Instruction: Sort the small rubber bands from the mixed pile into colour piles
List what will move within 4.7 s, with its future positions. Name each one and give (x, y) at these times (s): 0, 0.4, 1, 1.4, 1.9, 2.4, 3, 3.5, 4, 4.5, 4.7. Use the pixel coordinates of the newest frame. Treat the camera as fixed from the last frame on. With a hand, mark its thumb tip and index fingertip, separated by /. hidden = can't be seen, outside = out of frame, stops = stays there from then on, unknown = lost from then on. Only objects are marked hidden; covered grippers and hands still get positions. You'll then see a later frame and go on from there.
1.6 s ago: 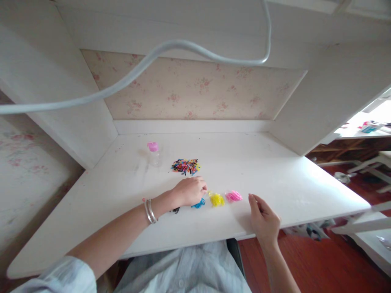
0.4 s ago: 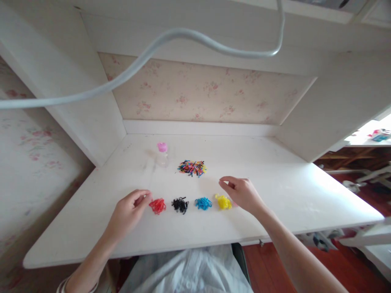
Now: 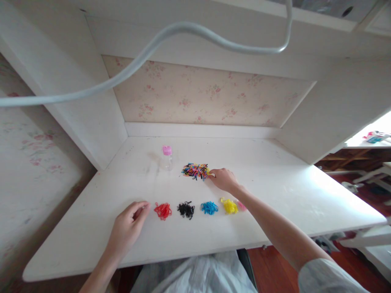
yellow rubber band: (210, 173) (211, 174) (211, 174) (215, 177) (226, 197) hidden hidden hidden hidden hidden hidden
red rubber band: hidden hidden hidden hidden hidden hidden (206, 175) (202, 177) (166, 206) hidden hidden
left hand: (148, 208)/(148, 206) (150, 208)/(150, 207) (151, 208)/(151, 207) (151, 209)/(152, 207) (153, 209)/(153, 207) (179, 198)/(179, 200) (210, 181)/(207, 183) (200, 179)/(200, 181) (163, 207)/(165, 212) (158, 206)/(160, 207) (146, 210)/(146, 210)
right hand: (210, 175)/(210, 174) (213, 174)/(212, 175) (215, 174)/(213, 176) (220, 177)/(217, 181) (231, 193)/(235, 198) unknown

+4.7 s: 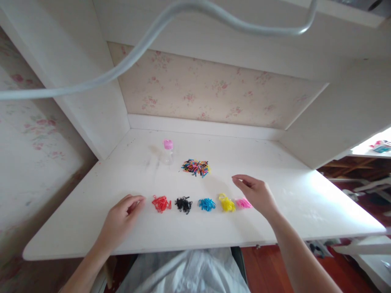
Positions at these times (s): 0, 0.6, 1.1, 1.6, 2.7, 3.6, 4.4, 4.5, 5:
blue rubber band: hidden (201, 173) (205, 191) (199, 202) hidden hidden hidden hidden hidden
black rubber band: hidden hidden hidden hidden (204, 168) (201, 196) hidden hidden hidden
left hand: (145, 201)/(145, 201) (141, 201)/(142, 201) (143, 201)/(144, 200) (144, 201)/(144, 201) (208, 176)/(205, 176) (203, 195)/(202, 197) (188, 185)/(188, 190) (176, 184)/(177, 188) (162, 210)/(165, 205)
right hand: (235, 180)/(233, 181) (203, 175)/(204, 179) (209, 192)/(207, 197) (204, 202)/(207, 209) (244, 207)/(240, 202) (243, 206)/(239, 203) (229, 192)/(225, 194) (221, 186)/(217, 188) (204, 176)/(205, 179)

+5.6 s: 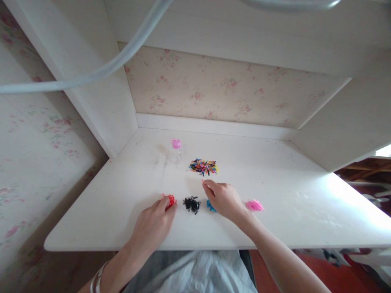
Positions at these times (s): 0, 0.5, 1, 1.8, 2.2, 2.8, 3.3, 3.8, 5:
red rubber band: (203, 181) (174, 201) hidden hidden hidden hidden hidden hidden hidden
red rubber band: hidden hidden hidden (194, 168) (192, 169) (179, 193) (177, 194) hidden hidden
left hand: (171, 211)/(177, 205) (154, 211)/(156, 207) (155, 210)/(156, 207) (193, 172)/(193, 172) (191, 170)/(190, 172) (178, 186)/(178, 191) (174, 192)/(171, 199) (171, 187)/(171, 193) (147, 198)/(149, 196)
right hand: (206, 186)/(206, 189) (182, 207)/(181, 209) (195, 207)/(195, 213) (254, 210)/(250, 207) (254, 211)/(250, 207) (252, 211)/(249, 208) (252, 210)/(248, 208) (251, 210)/(248, 208) (206, 169)/(206, 170)

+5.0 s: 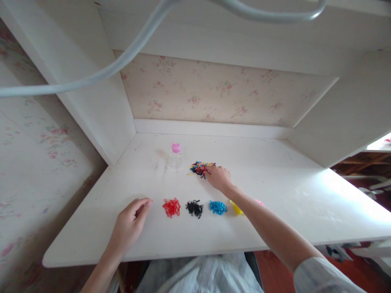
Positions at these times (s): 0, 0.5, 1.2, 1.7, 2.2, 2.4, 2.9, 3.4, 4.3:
red rubber band: (206, 168) (211, 169) (213, 169) (183, 192) (177, 206) hidden hidden hidden hidden
yellow rubber band: (189, 173) (189, 173) (189, 173) (189, 173) (189, 173) (189, 173) (189, 173) (183, 183) (242, 197)
right hand: (207, 172)/(207, 173) (211, 170)/(210, 171) (213, 170)/(213, 174) (189, 190)/(192, 198) (184, 209)/(187, 215) (187, 203)/(191, 210) (197, 179)/(197, 179) (187, 183)/(188, 187) (247, 196)/(242, 198)

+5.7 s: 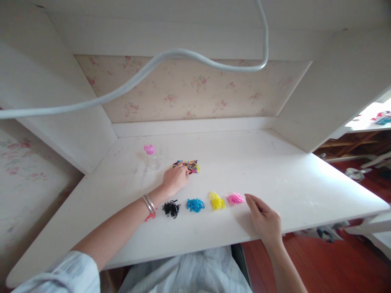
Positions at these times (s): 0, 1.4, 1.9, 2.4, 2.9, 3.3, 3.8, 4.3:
red rubber band: (187, 170) (140, 204) hidden hidden hidden hidden hidden hidden
black rubber band: hidden hidden hidden (186, 173) (188, 170) (175, 199) hidden hidden
left hand: (188, 171)/(187, 174) (139, 202)/(140, 205) (132, 207)/(135, 207) (122, 210)/(125, 209) (123, 211)/(126, 210) (123, 211)/(127, 210) (125, 208)/(129, 207) (174, 183)/(175, 184)
right hand: (248, 198)/(246, 197) (245, 199)/(245, 196) (215, 180)/(214, 180) (187, 173)/(191, 177) (191, 171)/(192, 176) (180, 202)/(183, 209) (189, 201)/(188, 205) (230, 205)/(228, 202)

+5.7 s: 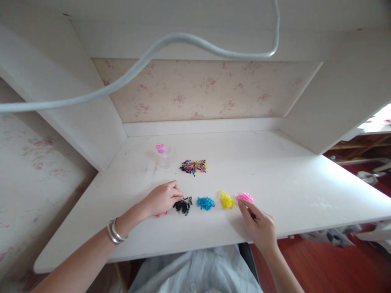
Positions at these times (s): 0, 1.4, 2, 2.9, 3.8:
black rubber band: hidden hidden hidden (198, 169) (186, 197)
left hand: (184, 197)/(184, 201) (140, 214)/(142, 209) (140, 216)/(142, 212) (141, 217)/(143, 213) (144, 212)/(147, 210)
right hand: (242, 205)/(239, 203) (196, 208)/(193, 204) (202, 180)/(203, 180) (199, 168)/(201, 173) (197, 194)/(199, 203)

